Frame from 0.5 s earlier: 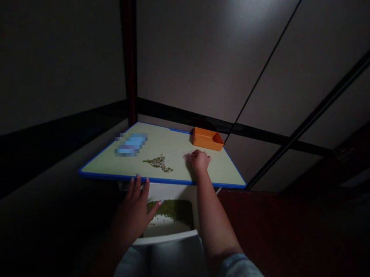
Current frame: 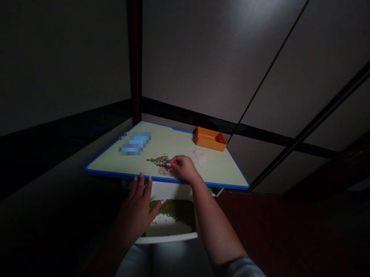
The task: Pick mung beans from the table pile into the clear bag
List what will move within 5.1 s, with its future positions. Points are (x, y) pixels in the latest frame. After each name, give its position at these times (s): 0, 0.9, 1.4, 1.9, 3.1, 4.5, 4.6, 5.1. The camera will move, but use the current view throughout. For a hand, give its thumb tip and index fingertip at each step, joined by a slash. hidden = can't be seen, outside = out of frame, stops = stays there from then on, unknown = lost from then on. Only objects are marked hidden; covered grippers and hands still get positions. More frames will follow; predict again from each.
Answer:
small clear plastic bag: (165, 169) (180, 163) (185, 159) (176, 160) (175, 160) (189, 164) stops
right hand: (169, 165)/(169, 166) (184, 160)/(182, 160) (190, 156)/(189, 157) (182, 155)/(181, 156) (178, 156)/(178, 156) (194, 162)/(193, 163) stops

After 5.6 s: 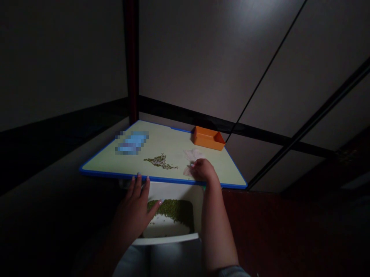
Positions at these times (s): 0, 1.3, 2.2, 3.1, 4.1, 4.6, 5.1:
small clear plastic bag: hidden (184, 167) (187, 163) hidden (188, 155) (192, 156) (186, 159)

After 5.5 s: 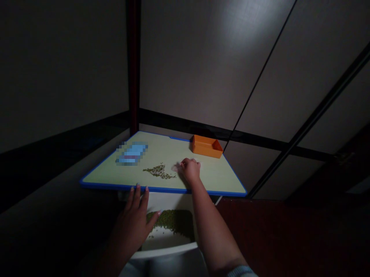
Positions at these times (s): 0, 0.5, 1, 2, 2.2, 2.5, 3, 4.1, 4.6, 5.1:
small clear plastic bag: (177, 168) (170, 172) (186, 170) (182, 181) (181, 182) (180, 178) (170, 182) (177, 173) (179, 174) (181, 174)
right hand: (181, 164)/(181, 165) (174, 167)/(173, 168) (190, 166)/(189, 167) (184, 177)/(184, 178) (183, 177)/(183, 179) (181, 173)/(182, 175) (174, 175)/(174, 177) (184, 168)/(183, 170) stops

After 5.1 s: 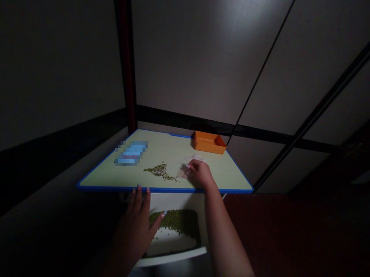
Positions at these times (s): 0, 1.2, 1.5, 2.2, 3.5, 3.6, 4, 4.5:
small clear plastic bag: (183, 172) (182, 178) (181, 181) (186, 175) (186, 174) (184, 176) (188, 169) (183, 169)
right hand: (188, 167)/(187, 169) (186, 174)/(187, 176) (185, 176)/(187, 178) (190, 172)/(192, 174) (190, 171)/(192, 173) (189, 171)/(190, 173) (191, 167)/(194, 169) (187, 165)/(188, 167)

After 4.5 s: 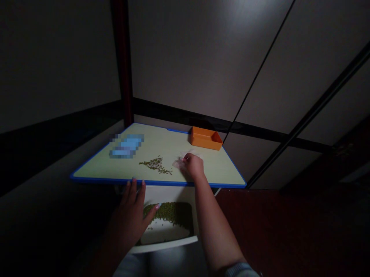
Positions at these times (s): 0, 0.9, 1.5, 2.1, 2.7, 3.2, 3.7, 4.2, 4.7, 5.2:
small clear plastic bag: (179, 163) (179, 170) (178, 170) (178, 172) (178, 175) (178, 176) (178, 173) (176, 174) (186, 166) (183, 168)
right hand: (183, 160)/(184, 161) (184, 166)/(183, 167) (183, 166)/(182, 167) (183, 168)/(183, 170) (182, 169)/(183, 171) (182, 170)/(183, 172) (182, 168)/(183, 170) (181, 169)/(181, 170) (189, 162)/(190, 164) (187, 164)/(188, 167)

